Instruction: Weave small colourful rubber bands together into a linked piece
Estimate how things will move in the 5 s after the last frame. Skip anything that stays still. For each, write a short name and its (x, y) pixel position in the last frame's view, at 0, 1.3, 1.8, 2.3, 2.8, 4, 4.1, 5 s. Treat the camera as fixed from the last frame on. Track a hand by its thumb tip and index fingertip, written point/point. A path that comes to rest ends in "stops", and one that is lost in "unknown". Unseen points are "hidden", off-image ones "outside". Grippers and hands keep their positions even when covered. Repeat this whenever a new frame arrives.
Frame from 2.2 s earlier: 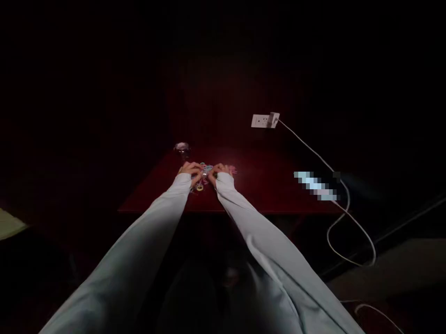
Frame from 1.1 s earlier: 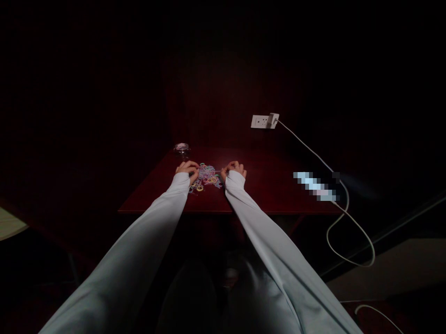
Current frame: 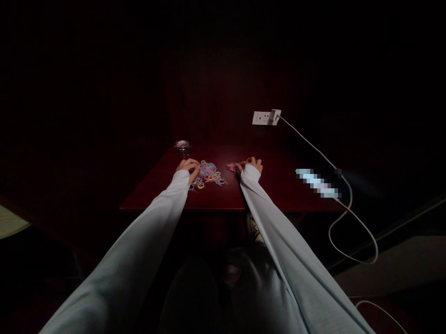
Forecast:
right hand: (237, 161)/(238, 166) (215, 168)/(214, 168) (203, 174)/(204, 171) (202, 172)/(204, 171) (208, 167)/(208, 170) (208, 170)/(208, 173) (208, 170)/(209, 173) (219, 167)/(219, 167)

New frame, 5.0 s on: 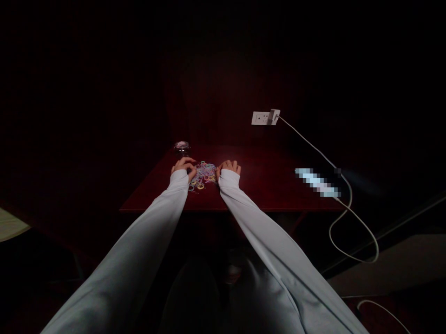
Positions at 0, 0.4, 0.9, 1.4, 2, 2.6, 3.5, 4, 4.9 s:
right hand: (218, 167)/(219, 168) (225, 166)/(224, 166) (218, 168)/(218, 168) (215, 167)/(215, 171) (237, 166)/(236, 171) (243, 166)/(241, 166) (216, 181)/(214, 177) (213, 176)/(214, 176) (210, 165)/(209, 169)

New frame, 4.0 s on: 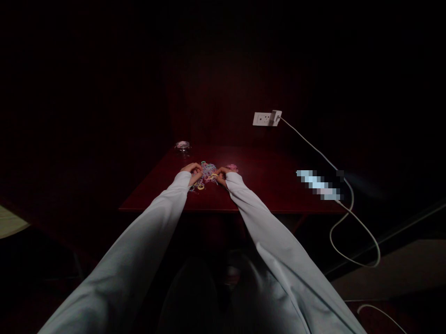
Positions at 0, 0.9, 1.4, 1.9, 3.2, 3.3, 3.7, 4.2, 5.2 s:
left hand: (201, 172)/(201, 173) (201, 170)/(201, 171) (207, 181)/(207, 166) (202, 174)/(205, 174) (199, 167)/(200, 167) (195, 163)/(196, 167) (193, 159)/(196, 168) (207, 175)/(203, 170) (203, 171)/(205, 170)
right hand: (213, 177)/(214, 177) (211, 165)/(210, 169) (221, 168)/(217, 169) unknown

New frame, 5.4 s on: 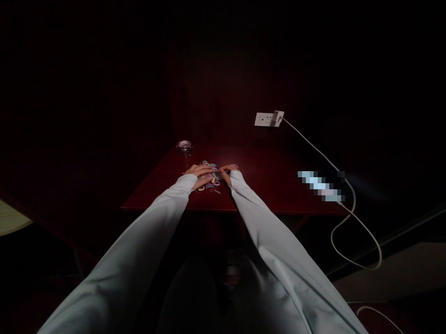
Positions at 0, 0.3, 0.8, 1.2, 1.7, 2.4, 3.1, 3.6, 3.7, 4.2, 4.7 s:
left hand: (209, 176)/(214, 171) (210, 177)/(212, 177) (207, 175)/(208, 177) (206, 173)/(207, 174) (205, 173)/(207, 173) (205, 171)/(207, 169) (198, 164)/(205, 161) (201, 168)/(206, 165) (202, 167)/(207, 166) (204, 168)/(206, 172) (205, 169)/(206, 172)
right hand: (219, 170)/(217, 173) (217, 175)/(215, 174) (215, 175)/(214, 175) (216, 174)/(215, 175) (215, 176)/(215, 175) (213, 169)/(216, 172) (211, 171)/(211, 172) (211, 171)/(211, 173) (211, 171)/(210, 173) (210, 170)/(210, 170) (207, 171)/(209, 175)

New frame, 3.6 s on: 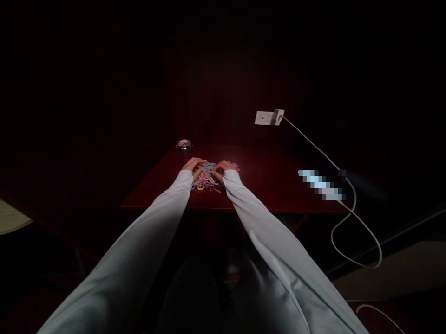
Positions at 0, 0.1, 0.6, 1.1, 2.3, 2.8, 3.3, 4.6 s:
left hand: (201, 167)/(206, 164) (202, 166)/(207, 165) (204, 168)/(206, 171) (205, 168)/(206, 171) (206, 170)/(204, 176) (206, 170)/(205, 176) (205, 170)/(204, 176) (201, 166)/(202, 172)

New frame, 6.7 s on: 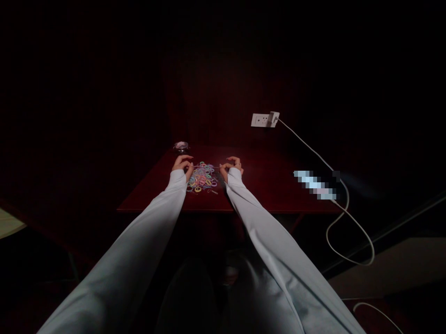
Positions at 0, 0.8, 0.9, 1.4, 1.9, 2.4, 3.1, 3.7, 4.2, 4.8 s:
left hand: (192, 163)/(191, 170) (199, 170)/(200, 174) (200, 170)/(201, 173) (202, 170)/(202, 175) (202, 168)/(201, 174) (202, 170)/(200, 175) (203, 169)/(201, 175) (202, 170)/(201, 175) (203, 170)/(202, 175) (200, 172)/(201, 171)
right hand: (220, 166)/(220, 172) (214, 168)/(214, 174) (213, 170)/(213, 174) (210, 169)/(209, 173) (204, 174)/(207, 172) (204, 176)/(207, 174) stops

